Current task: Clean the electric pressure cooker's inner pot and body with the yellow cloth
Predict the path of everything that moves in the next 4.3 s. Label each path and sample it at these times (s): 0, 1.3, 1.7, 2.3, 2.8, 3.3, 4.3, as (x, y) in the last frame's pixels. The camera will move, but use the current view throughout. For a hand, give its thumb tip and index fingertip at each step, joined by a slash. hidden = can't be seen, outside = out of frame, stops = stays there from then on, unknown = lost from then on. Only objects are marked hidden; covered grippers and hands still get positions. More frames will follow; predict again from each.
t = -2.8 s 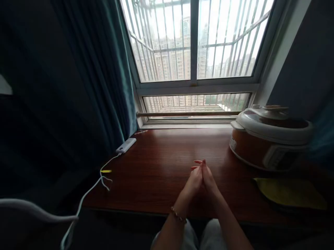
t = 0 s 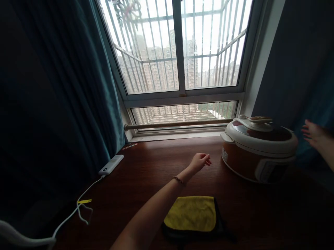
yellow cloth with dark edging: (192, 215) (192, 215) (192, 215) (182, 213) (139, 212) (135, 214) (135, 214)
electric pressure cooker body: (256, 158) hidden (145, 160) stops
round pressure cooker lid: (260, 133) hidden (141, 138) stops

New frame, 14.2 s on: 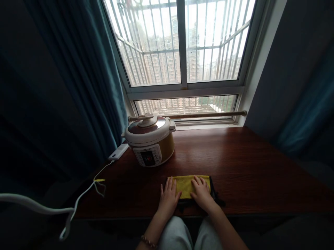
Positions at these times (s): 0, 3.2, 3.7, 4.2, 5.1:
electric pressure cooker body: (151, 146) (189, 146) stops
round pressure cooker lid: (148, 127) (189, 126) (189, 127) (189, 127) (190, 125)
left hand: (179, 191)/(176, 180) (166, 126)/(167, 130) (165, 125)/(166, 130) unknown
right hand: (193, 192)/(192, 181) (211, 118)/(214, 124) (213, 119)/(212, 124) (212, 122)/(213, 121) (214, 120)/(215, 120)

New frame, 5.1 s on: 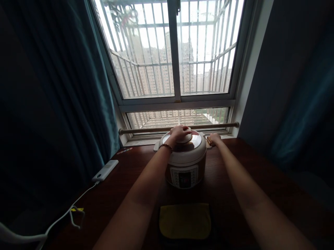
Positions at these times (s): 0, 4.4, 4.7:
round pressure cooker lid: (183, 143) (122, 202) (120, 201)
right hand: (208, 135)/(209, 135) (143, 219)/(145, 217) (143, 214)/(145, 212)

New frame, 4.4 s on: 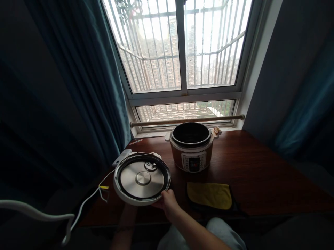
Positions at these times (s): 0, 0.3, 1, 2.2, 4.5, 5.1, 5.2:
yellow cloth with dark edging: (210, 197) (210, 197) (210, 197) (209, 196) (226, 125) (217, 129) (217, 129)
right hand: (161, 192)/(162, 191) (161, 188)/(162, 187) (159, 188)/(159, 188) (197, 190)/(200, 187) (228, 117)/(228, 120) (212, 131)/(213, 128) (212, 131)/(213, 128)

